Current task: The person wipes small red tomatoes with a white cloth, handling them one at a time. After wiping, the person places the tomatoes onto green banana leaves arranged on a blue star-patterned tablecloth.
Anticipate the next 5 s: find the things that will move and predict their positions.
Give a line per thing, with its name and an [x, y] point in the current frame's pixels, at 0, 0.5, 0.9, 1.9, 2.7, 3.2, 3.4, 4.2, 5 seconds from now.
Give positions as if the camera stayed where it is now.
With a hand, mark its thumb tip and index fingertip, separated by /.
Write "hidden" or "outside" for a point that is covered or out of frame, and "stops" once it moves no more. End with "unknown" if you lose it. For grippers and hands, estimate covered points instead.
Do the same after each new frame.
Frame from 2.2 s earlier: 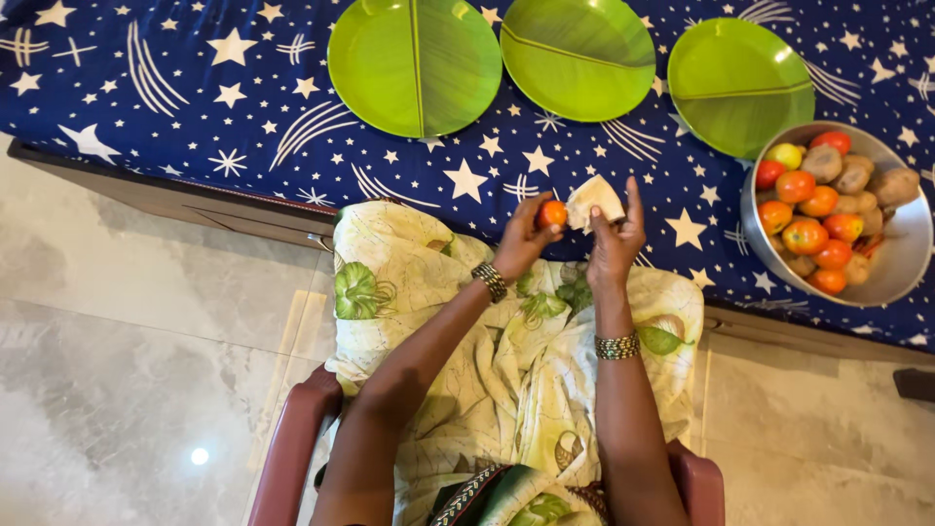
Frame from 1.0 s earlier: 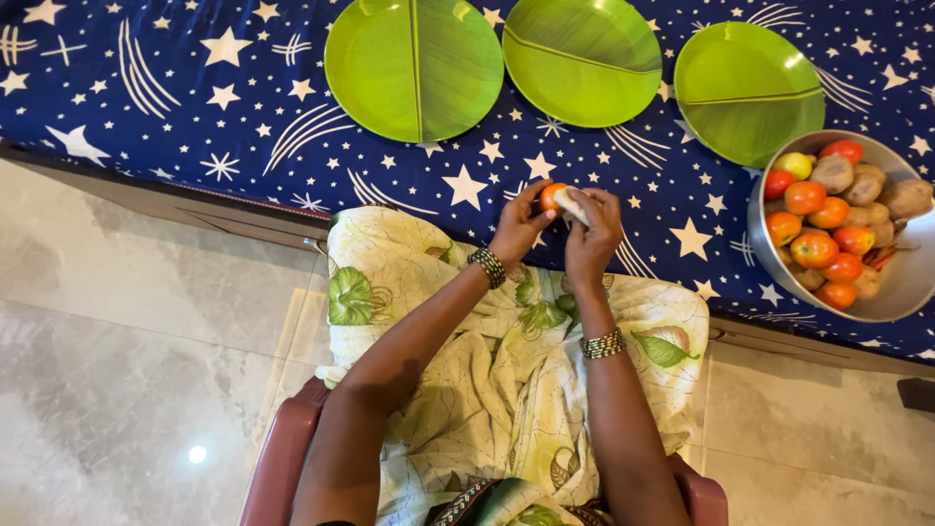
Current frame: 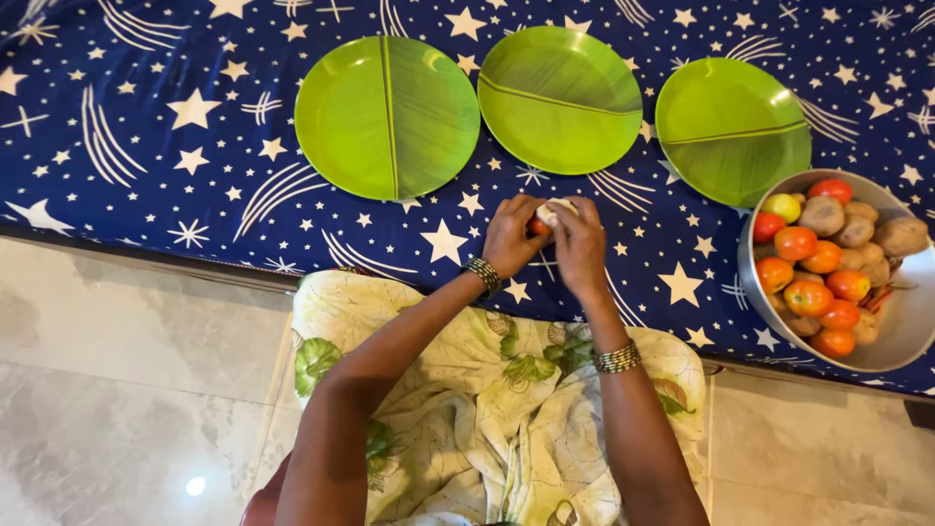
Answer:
small red tomato: [541, 224] [542, 224] [548, 231] [558, 232] [557, 232] [558, 234] [552, 235] [557, 227] [560, 230]
white cloth: [557, 210] [560, 220] [565, 227] [584, 230] [577, 231] [583, 235] [567, 233] [580, 235] [580, 234]
left hand: [547, 235]/[545, 203] [549, 239]/[548, 203] [556, 251]/[560, 215] [562, 254]/[560, 214] [559, 257]/[563, 214] [559, 258]/[562, 214] [557, 256]/[561, 213] [559, 251]/[560, 201] [563, 250]/[560, 215]
right hand: [554, 218]/[552, 203] [558, 228]/[555, 213] [564, 235]/[564, 222] [586, 232]/[580, 221] [582, 239]/[576, 216] [592, 241]/[581, 222] [581, 244]/[569, 222] [589, 245]/[580, 220] [585, 241]/[578, 220]

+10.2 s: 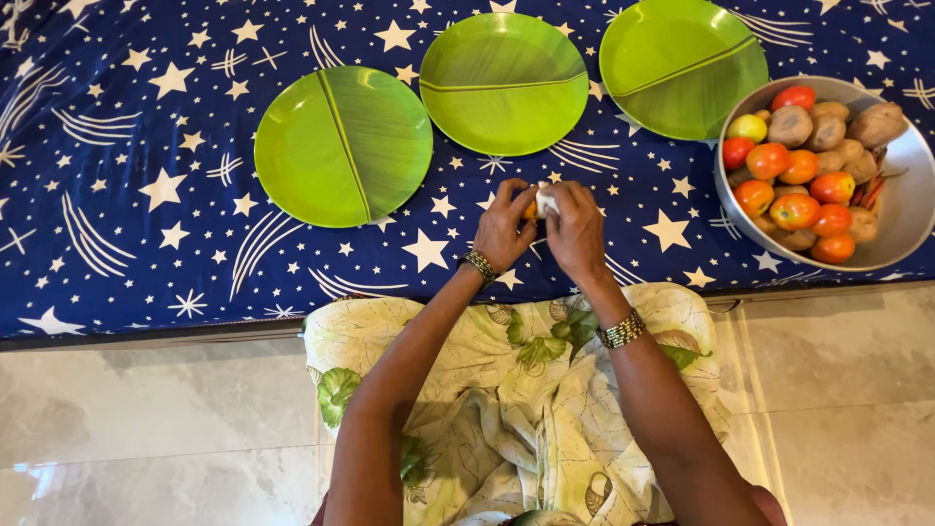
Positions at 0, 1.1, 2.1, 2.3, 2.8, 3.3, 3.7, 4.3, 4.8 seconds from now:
white cloth: [546, 202] [544, 205] [548, 201] [541, 202] [540, 201] [545, 203] [547, 201] [535, 219] [544, 223]
right hand: [548, 210]/[546, 195] [547, 214]/[543, 205] [554, 212]/[551, 196] [549, 211]/[546, 198] [544, 211]/[547, 198] [548, 213]/[548, 200] [553, 209]/[551, 197] [545, 226]/[535, 220] [554, 229]/[543, 224]

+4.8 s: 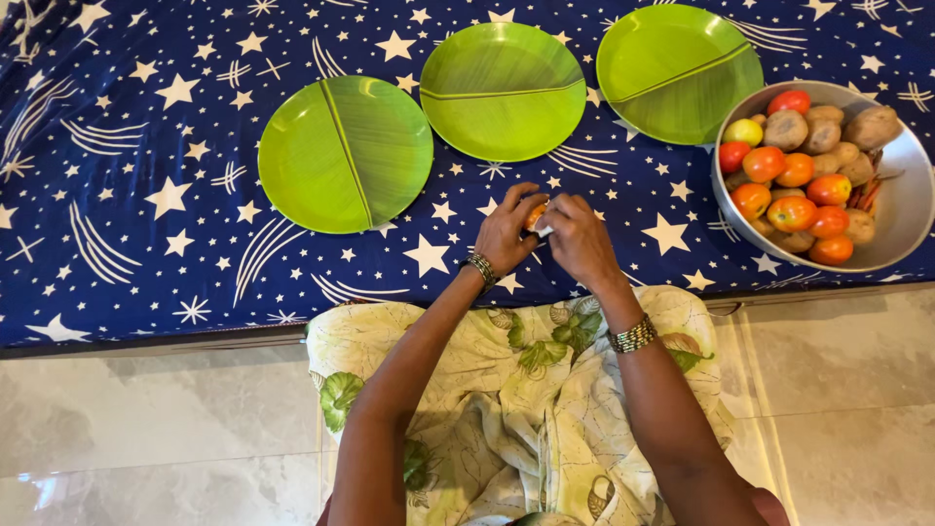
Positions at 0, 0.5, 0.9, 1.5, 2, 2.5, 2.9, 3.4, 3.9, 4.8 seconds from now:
white cloth: [544, 225] [545, 218] [546, 214] [547, 211] [545, 207] [550, 210] [554, 214] [547, 209] [560, 204] [547, 202]
left hand: [536, 235]/[545, 196] [540, 232]/[536, 191] [535, 231]/[538, 190] [547, 231]/[531, 209] [547, 228]/[533, 202] [540, 227]/[532, 187] [541, 231]/[528, 201] [538, 228]/[529, 191] [546, 227]/[524, 177] [510, 197]/[524, 201]
right hand: [554, 232]/[543, 226] [553, 226]/[546, 218] [556, 221]/[550, 215] [554, 222]/[550, 209] [556, 222]/[547, 213] [552, 219]/[549, 201] [554, 207]/[554, 197] [549, 225]/[554, 187] [567, 196]/[561, 186] [565, 185]/[565, 178]

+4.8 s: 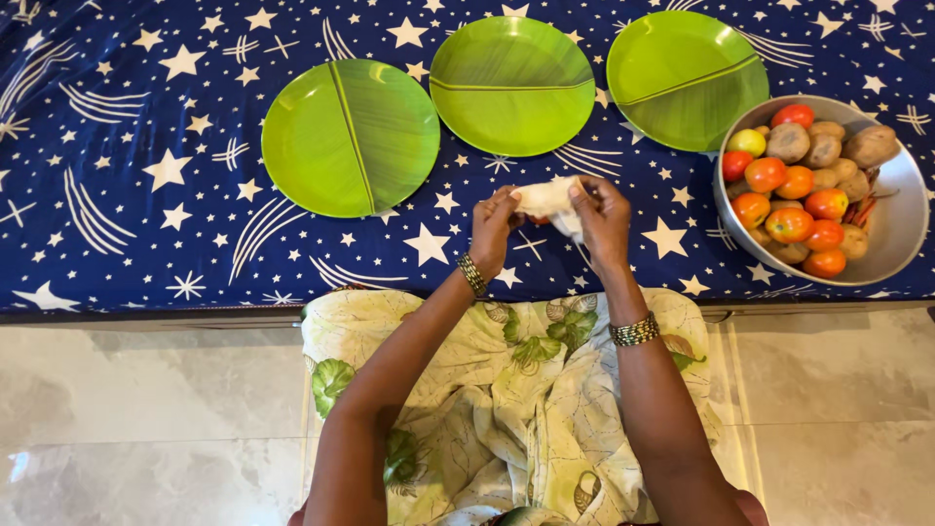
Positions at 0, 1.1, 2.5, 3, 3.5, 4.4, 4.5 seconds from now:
white cloth: [552, 202] [551, 183] [557, 191] [546, 200] [535, 200] [525, 202] [533, 205]
left hand: [515, 195]/[529, 200] [542, 226]/[539, 196] [516, 198]/[520, 191] [555, 254]/[532, 209] [483, 197]/[476, 205] [506, 209]/[490, 177] [517, 208]/[513, 173]
right hand: [572, 186]/[572, 179] [561, 203]/[554, 186] [611, 179]/[604, 171] [586, 193]/[592, 182] [587, 191]/[584, 189] [542, 224]/[543, 208] [542, 211]/[543, 206]

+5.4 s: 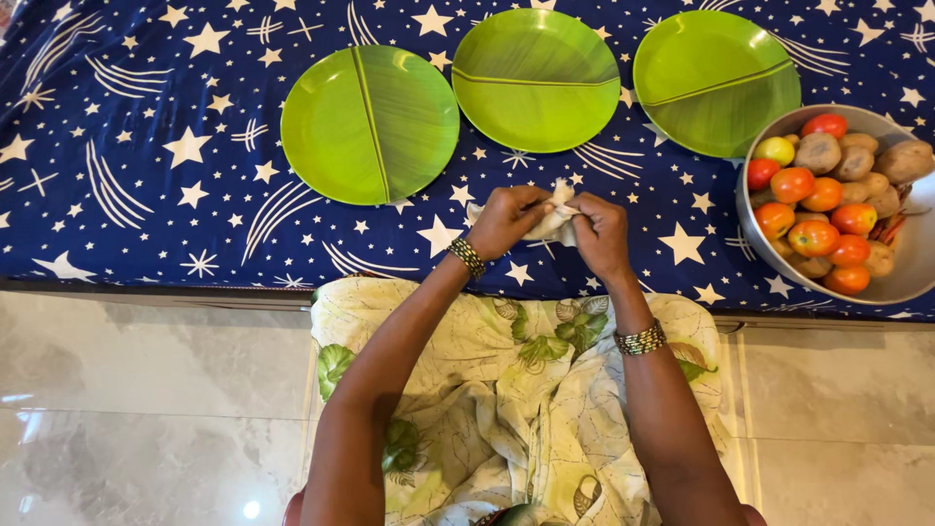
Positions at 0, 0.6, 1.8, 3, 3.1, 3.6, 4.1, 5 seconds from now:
white cloth: [552, 216] [527, 191] [569, 168] [532, 206] [542, 202] [588, 212] [666, 176] [634, 214]
left hand: [549, 208]/[550, 197] [433, 135]/[440, 145] [526, 185]/[523, 181] [474, 192]/[464, 194] [466, 180]/[456, 189] [491, 189]/[487, 191] [505, 210]/[505, 221] [520, 217]/[518, 220]
right hand: [576, 212]/[564, 210] [609, 202]/[606, 213] [647, 180]/[647, 172] [585, 195]/[595, 202] [608, 192]/[611, 185] [650, 191]/[655, 180] [715, 195]/[692, 193] [641, 222]/[658, 209]

